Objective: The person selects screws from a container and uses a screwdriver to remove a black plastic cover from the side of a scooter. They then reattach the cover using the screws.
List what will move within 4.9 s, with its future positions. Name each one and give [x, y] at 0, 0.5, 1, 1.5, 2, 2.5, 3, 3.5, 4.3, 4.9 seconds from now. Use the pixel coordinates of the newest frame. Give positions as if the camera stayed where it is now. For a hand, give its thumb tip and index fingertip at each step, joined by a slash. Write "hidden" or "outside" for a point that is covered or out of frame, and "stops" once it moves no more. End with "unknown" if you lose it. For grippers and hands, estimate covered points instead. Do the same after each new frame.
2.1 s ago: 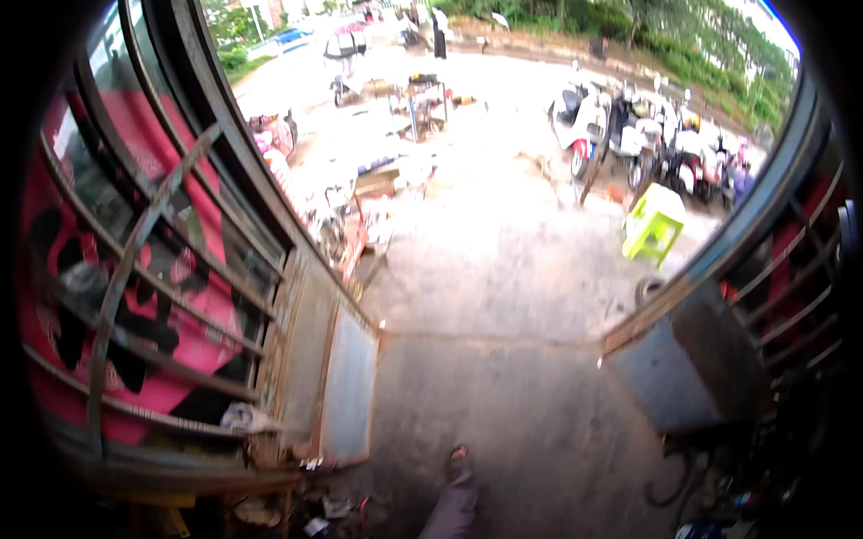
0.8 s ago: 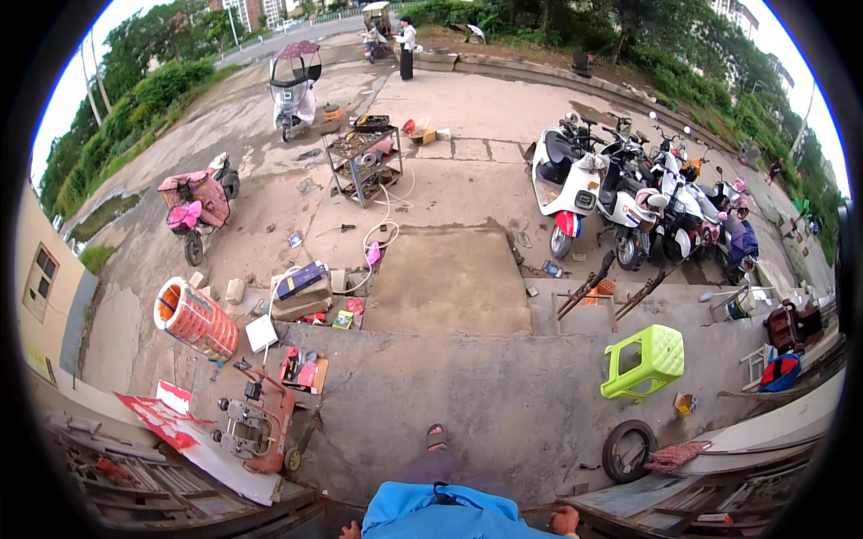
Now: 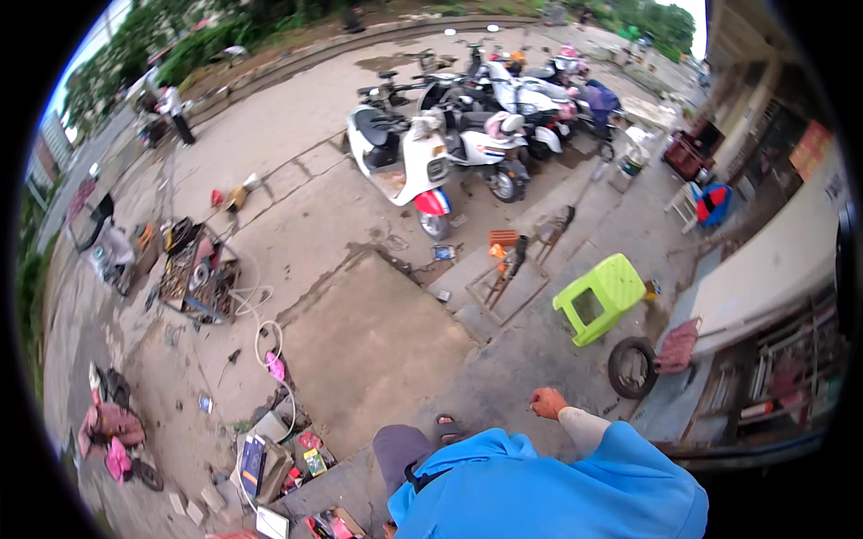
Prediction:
round container of screws: hidden [368, 483] [306, 406] [352, 418] [266, 323] [238, 229] [234, 205] [240, 191] [242, 189] [217, 195]
left hand: [363, 519]/[342, 518] [373, 474]/[351, 485] [320, 396]/[295, 404] [352, 401]/[348, 416] [276, 315]/[259, 328] [245, 228]/[230, 228] [238, 199]/[225, 198] [211, 292]/[214, 294] [202, 280]/[203, 282] [201, 211]/[197, 208]
right hand: [534, 405]/[534, 403] [504, 373]/[507, 371] [457, 314]/[460, 315] [425, 300]/[429, 300] [377, 234]/[379, 238] [265, 213]/[265, 217] [235, 202]/[234, 213] [238, 187]/[234, 196] [240, 183]/[236, 191] [216, 192]/[211, 195]

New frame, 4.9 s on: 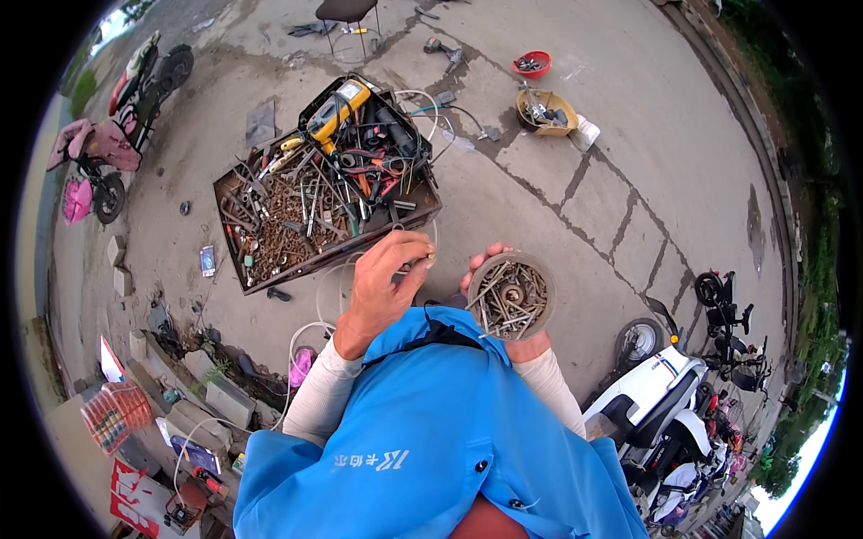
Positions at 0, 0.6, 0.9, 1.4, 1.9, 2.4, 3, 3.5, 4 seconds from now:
round container of screws: [511, 296] [514, 317] [512, 319] [514, 316] [516, 306] [516, 302] [532, 302] [553, 312] [568, 297]
long thin screw: [429, 255] [505, 269] [509, 266] [516, 262] [521, 259] [512, 246] [488, 223] [453, 249] hidden
left hand: [428, 259]/[428, 248] [496, 264]/[509, 257] [502, 257]/[516, 252] [509, 249]/[523, 249] [509, 250]/[520, 248] [507, 244]/[511, 242] [485, 205]/[485, 212] [449, 244]/[452, 240] [334, 283]/[330, 280]
right hand: [525, 259]/[509, 249] [542, 282]/[521, 271] [541, 273]/[524, 276] [546, 267]/[524, 269] [547, 261]/[521, 261] [546, 258]/[522, 258] [560, 266]/[533, 260] [571, 287]/[549, 272] [588, 277]/[565, 259]

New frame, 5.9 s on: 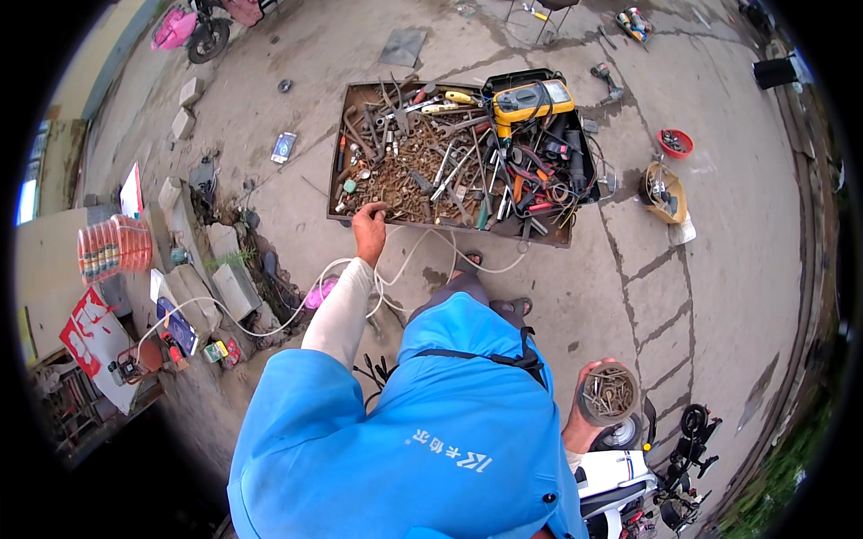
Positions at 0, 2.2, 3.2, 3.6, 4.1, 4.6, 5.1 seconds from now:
round container of screws: hidden hidden hidden hidden hidden [602, 387] [635, 369]
long thin screw: hidden hidden [432, 198] [437, 183] [457, 177] [511, 174] [579, 185]
left hand: [381, 214]/[385, 207] [442, 210]/[435, 212] [425, 197]/[427, 191] [433, 187]/[434, 175] [455, 181]/[456, 174] [498, 178]/[516, 202] [579, 193]/[585, 188]

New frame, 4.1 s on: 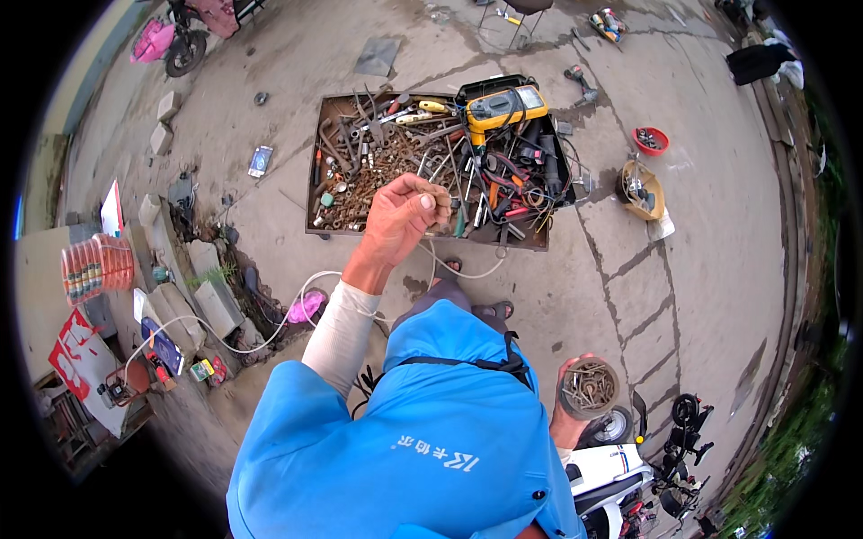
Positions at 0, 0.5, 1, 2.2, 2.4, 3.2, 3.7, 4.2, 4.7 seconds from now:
round container of screws: hidden [587, 390] [620, 370] [707, 238] [713, 207] [727, 90] [725, 61] [716, 38] outside
long thin screw: [429, 194] [484, 189] [553, 195] [672, 106] [680, 83] [682, 30] hidden hidden hidden
left hand: [427, 198]/[428, 191] [470, 193]/[489, 217] [553, 203]/[560, 197] [672, 105]/[671, 104] [680, 80]/[677, 80] [683, 29]/[680, 29] [686, 5]/[687, 6] outside outside

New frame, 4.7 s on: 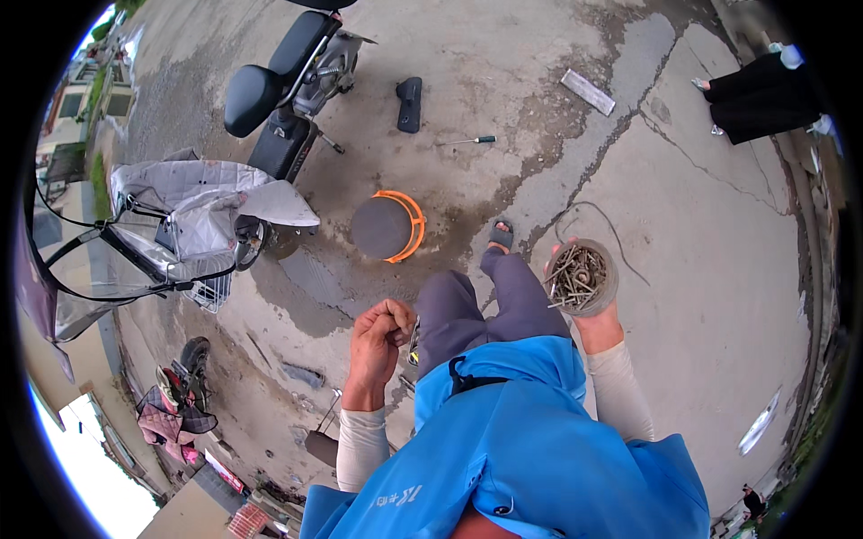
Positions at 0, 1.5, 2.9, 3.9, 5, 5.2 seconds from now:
round container of screws: [580, 278] [421, 145] stops
green-handled screwdriver: [473, 140] [473, 140] [516, 133] [362, 126] [349, 123] [347, 120]
left hand: [396, 324]/[397, 329] [407, 155]/[430, 140] [348, 143]/[350, 140] [325, 113]/[330, 113] [319, 109]/[325, 107] [318, 107]/[323, 106]
right hand: [597, 253]/[578, 242] [465, 143]/[462, 147] [514, 141]/[516, 137] [373, 139]/[371, 128] [357, 134]/[359, 128] [355, 132]/[356, 125]

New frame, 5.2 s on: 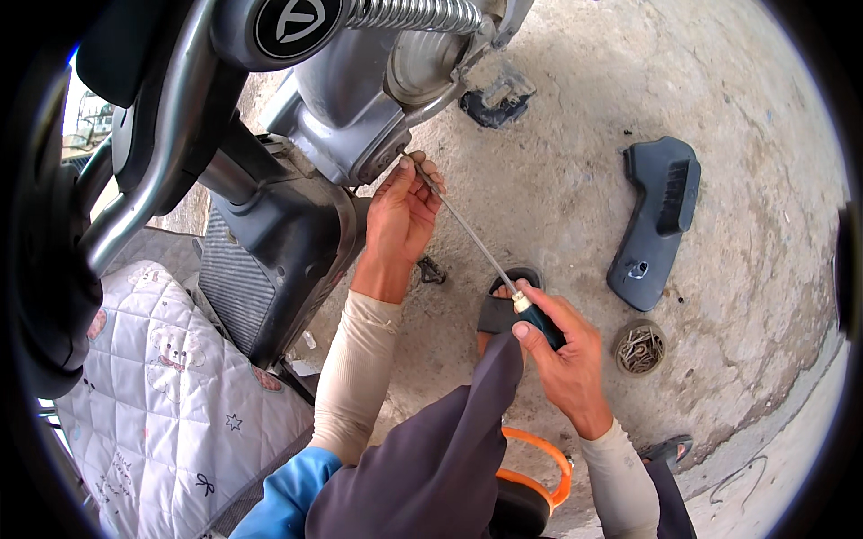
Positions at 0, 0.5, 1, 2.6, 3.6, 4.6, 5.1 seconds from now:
green-handled screwdriver: [507, 283] [510, 277] [510, 279] [516, 272] stops
left hand: [404, 160]/[421, 156] [405, 156]/[420, 155] [406, 158]/[422, 156] [425, 170]/[439, 170] [430, 174]/[445, 173] [402, 155]/[408, 157] [396, 157]/[402, 156]
right hand: [520, 328]/[527, 294] [523, 322]/[529, 284] [546, 296]/[519, 293] [556, 297]/[538, 288] [549, 299]/[546, 274] [562, 296]/[539, 271] [552, 303]/[529, 275]

